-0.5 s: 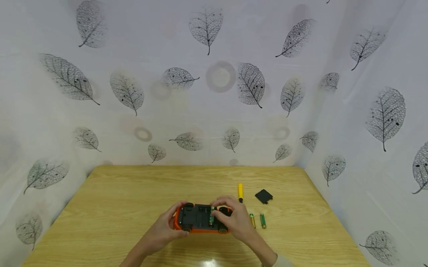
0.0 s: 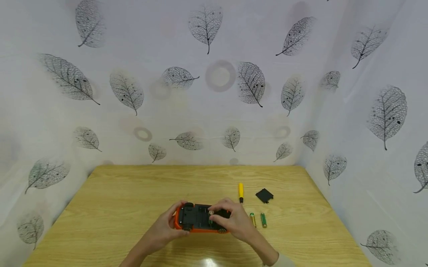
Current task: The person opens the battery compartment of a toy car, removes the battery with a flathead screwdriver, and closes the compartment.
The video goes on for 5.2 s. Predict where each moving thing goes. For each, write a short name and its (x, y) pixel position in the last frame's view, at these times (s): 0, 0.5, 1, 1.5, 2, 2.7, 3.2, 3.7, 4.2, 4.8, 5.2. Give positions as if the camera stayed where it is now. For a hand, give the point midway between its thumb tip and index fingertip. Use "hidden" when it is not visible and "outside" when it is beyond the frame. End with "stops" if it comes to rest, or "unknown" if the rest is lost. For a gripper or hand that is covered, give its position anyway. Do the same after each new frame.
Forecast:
orange toy car: (205, 218) (202, 215) (200, 214) (196, 213) stops
green AA battery: (211, 216) (215, 209) (240, 201) (266, 205) (277, 210) (274, 218) (273, 220) (273, 221) (273, 221) stops
left hand: (189, 217) (187, 216) (184, 215) (180, 213) stops
right hand: (208, 215) (215, 207) (241, 197) (267, 200) (277, 205) (273, 213) (271, 215) (270, 217) (270, 217) (271, 215) (273, 211)

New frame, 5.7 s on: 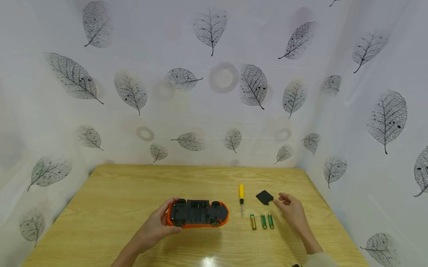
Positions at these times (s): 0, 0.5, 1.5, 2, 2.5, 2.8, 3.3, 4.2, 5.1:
black battery cover: (265, 197) (264, 197) (266, 197) (262, 194) (247, 199) (237, 201) (220, 205) (209, 212) (209, 213)
left hand: (181, 213) (182, 214) (182, 214) (183, 214) (184, 214) (186, 213) (187, 213) (190, 214) (190, 214)
right hand: (277, 198) (269, 198) (267, 200) (263, 197) (247, 202) (238, 203) (221, 207) (209, 213) (209, 214)

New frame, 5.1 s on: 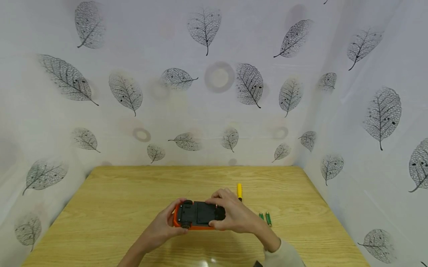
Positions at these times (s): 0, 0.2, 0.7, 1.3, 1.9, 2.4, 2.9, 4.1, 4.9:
right hand: (206, 214) (206, 215) (204, 214) (204, 210) (208, 208) (208, 209) (209, 209) (224, 206) (222, 209)

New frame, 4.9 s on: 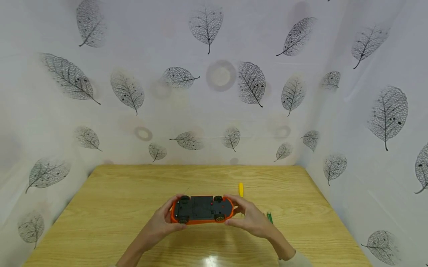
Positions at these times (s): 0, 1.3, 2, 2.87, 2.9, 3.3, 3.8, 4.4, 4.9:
left hand: (185, 210) (183, 208) (183, 205) (179, 195) (180, 195) (184, 198) (187, 206) stops

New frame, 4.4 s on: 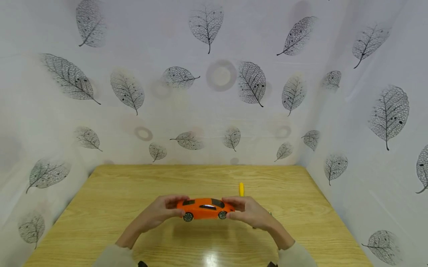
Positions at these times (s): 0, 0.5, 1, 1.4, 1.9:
left hand: (187, 205) (187, 206) (189, 210) (188, 212) (188, 216)
right hand: (223, 207) (224, 210) (223, 213) (222, 215) (221, 218)

